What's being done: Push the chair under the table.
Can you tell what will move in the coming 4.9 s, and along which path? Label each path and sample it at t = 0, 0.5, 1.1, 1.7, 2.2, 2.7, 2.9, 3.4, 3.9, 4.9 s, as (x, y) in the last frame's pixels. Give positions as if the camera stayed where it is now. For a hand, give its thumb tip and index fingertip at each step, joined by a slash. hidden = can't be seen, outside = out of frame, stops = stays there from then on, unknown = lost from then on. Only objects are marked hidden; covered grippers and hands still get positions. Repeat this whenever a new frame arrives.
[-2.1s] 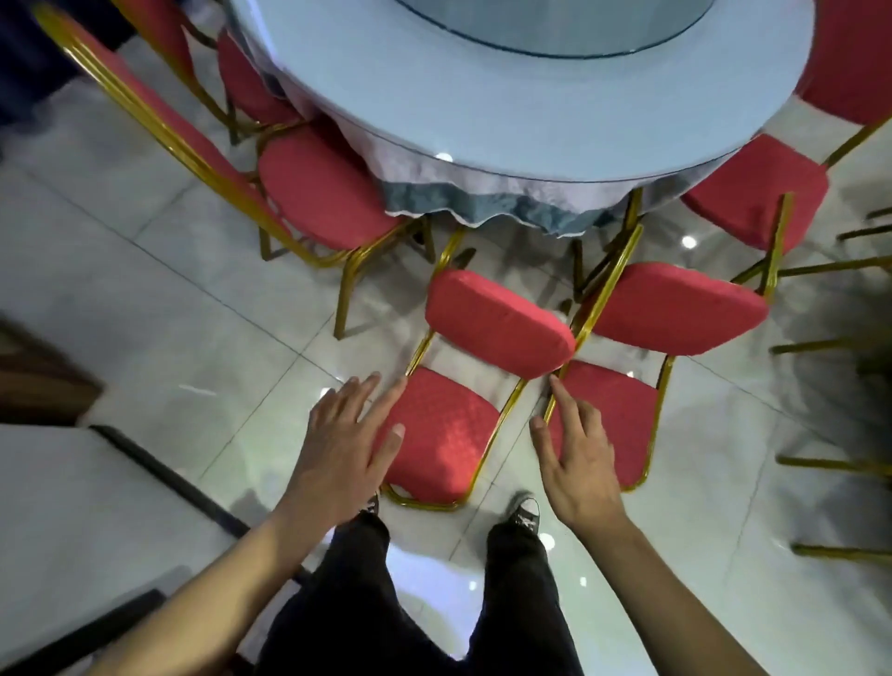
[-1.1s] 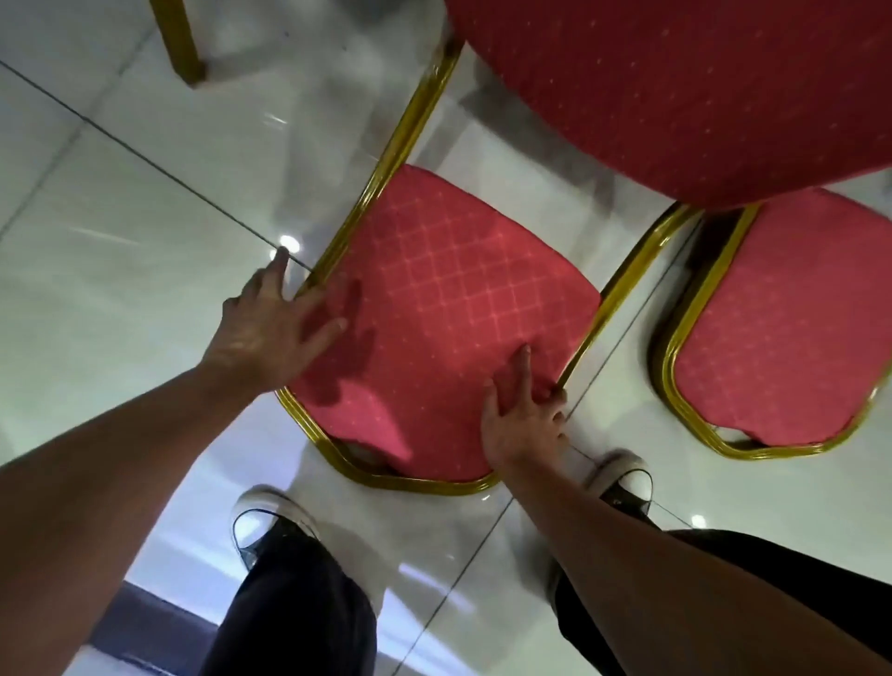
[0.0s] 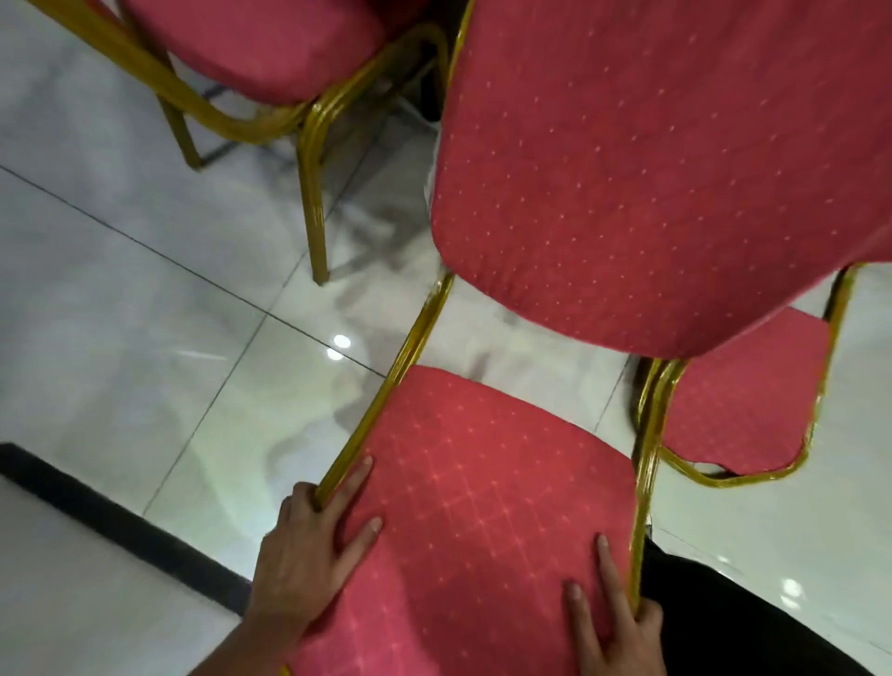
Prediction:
red banquet chair with gold frame: (557, 328) (553, 374) hidden hidden hidden hidden hidden hidden outside outside
left hand: (378, 524)/(360, 459) (295, 613)/(276, 525) outside/(253, 562) unknown
right hand: (563, 592)/(603, 534) (545, 653)/(580, 584) outside/(706, 637) outside unknown

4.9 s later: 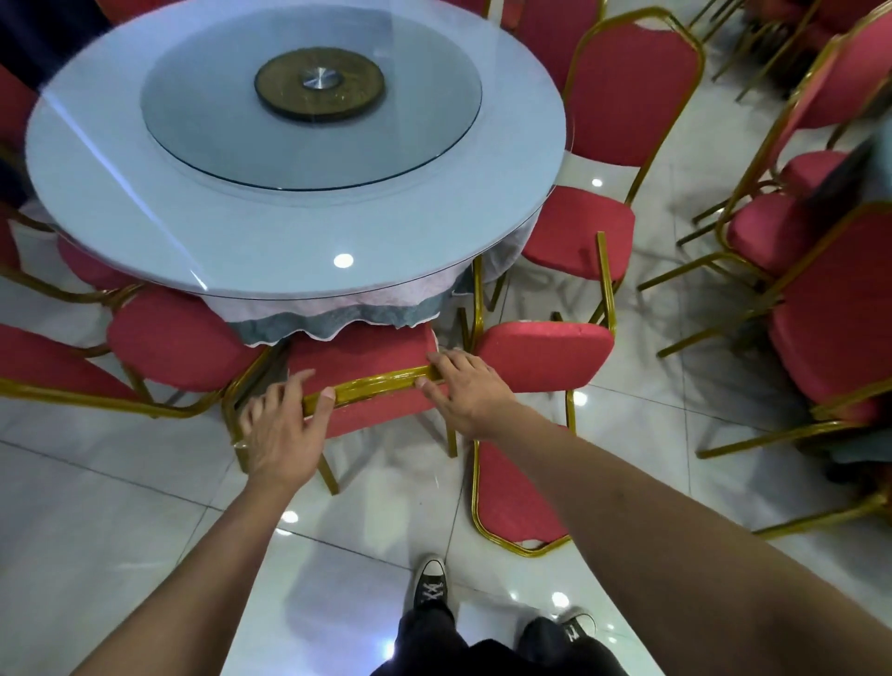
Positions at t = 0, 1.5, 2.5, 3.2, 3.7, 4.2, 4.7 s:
red banquet chair with gold frame: (362, 379) (335, 388) stops
red banquet chair with gold frame: (532, 390) (532, 390) (528, 420) (536, 427) (580, 444) (635, 481) (680, 553)
left hand: (326, 388)/(310, 377) (552, 528)/(534, 509) (509, 512)/(497, 488) (522, 524)/(500, 495) (571, 567)/(534, 537) (639, 636)/(587, 601) outside/(631, 671)
right hand: (421, 376)/(430, 352) (600, 513)/(600, 493) (563, 509)/(573, 488) (576, 508)/(588, 489) (638, 546)/(647, 521) (724, 598)/(727, 563) (787, 655)/(778, 620)

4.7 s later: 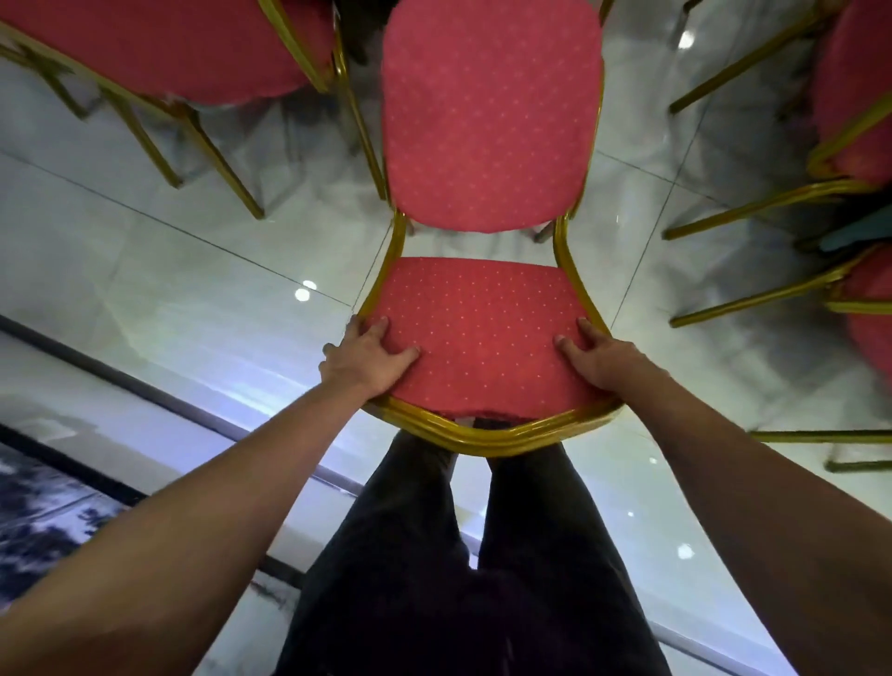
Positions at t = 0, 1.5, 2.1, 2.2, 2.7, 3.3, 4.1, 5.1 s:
red banquet chair with gold frame: (484, 230) (504, 89) (499, 68) (503, 57) (519, 12) outside outside outside
left hand: (420, 345)/(383, 318) (505, 94)/(476, 6) (554, 24)/outside (570, 7)/outside outside outside outside outside
right hand: (554, 332)/(581, 318) (672, 46)/outside outside outside outside outside outside outside

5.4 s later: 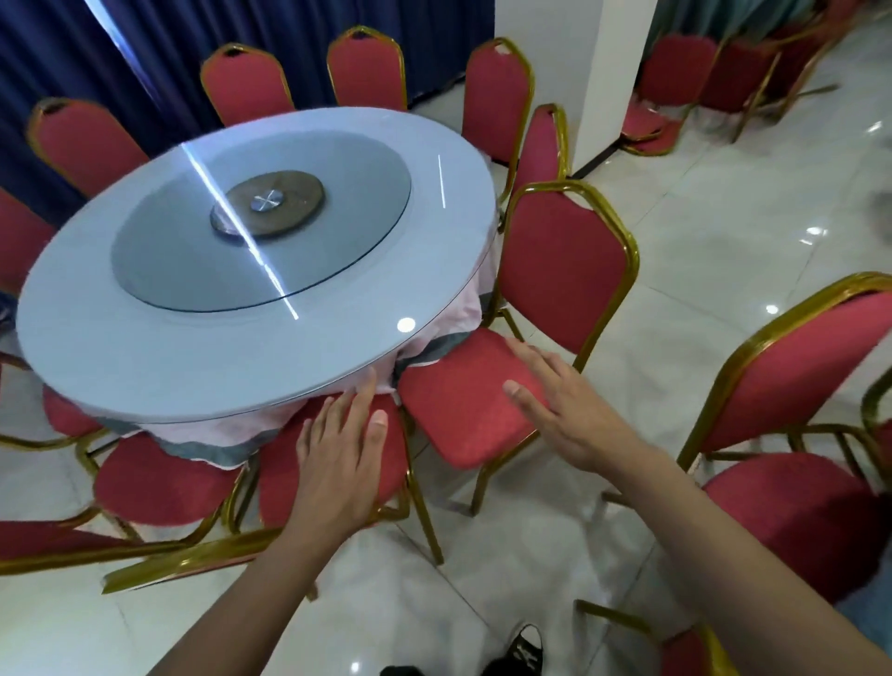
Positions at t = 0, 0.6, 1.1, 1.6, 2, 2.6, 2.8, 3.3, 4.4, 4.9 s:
red banquet chair with gold frame: (495, 369) (495, 369) (495, 369) (495, 369) (495, 369) (495, 369) (495, 369) (495, 369) (504, 376) (516, 370)
left hand: (371, 415)/(368, 370) (450, 261)/(444, 227) (447, 190)/(433, 169) (474, 160)/(445, 145) (481, 146)/(446, 137) (488, 138)/(457, 134) (506, 142)/(474, 138) (564, 139)/(530, 150) (628, 197)/(604, 213) (668, 239)/(633, 254)
right hand: (508, 380)/(507, 333) (554, 230)/(547, 203) (508, 164)/(501, 136) (498, 125)/(476, 107) (488, 123)/(460, 111) (504, 106)/(481, 97) (511, 104)/(485, 98) (523, 136)/(493, 140) (564, 181)/(543, 208) (647, 189)/(613, 223)

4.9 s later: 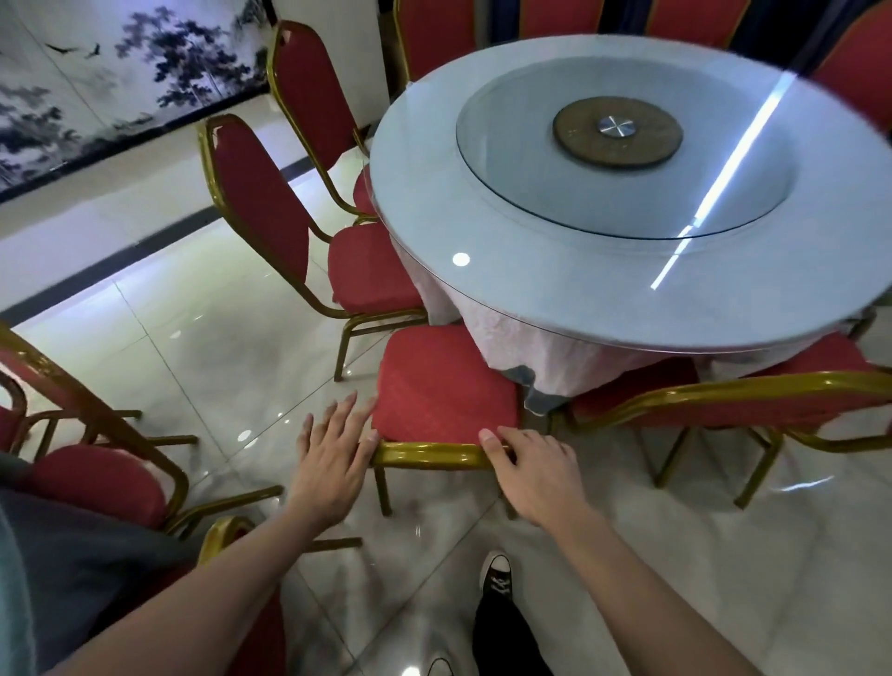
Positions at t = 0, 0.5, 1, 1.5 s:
red banquet chair with gold frame: (446, 411) (434, 418) (427, 410) (429, 389)
left hand: (364, 429)/(368, 392) (333, 409)/(329, 374) (316, 368)/(317, 336) (315, 325)/(319, 297)
right hand: (483, 430)/(493, 426) (421, 465)/(433, 424) (375, 447)/(410, 400) (368, 401)/(404, 364)

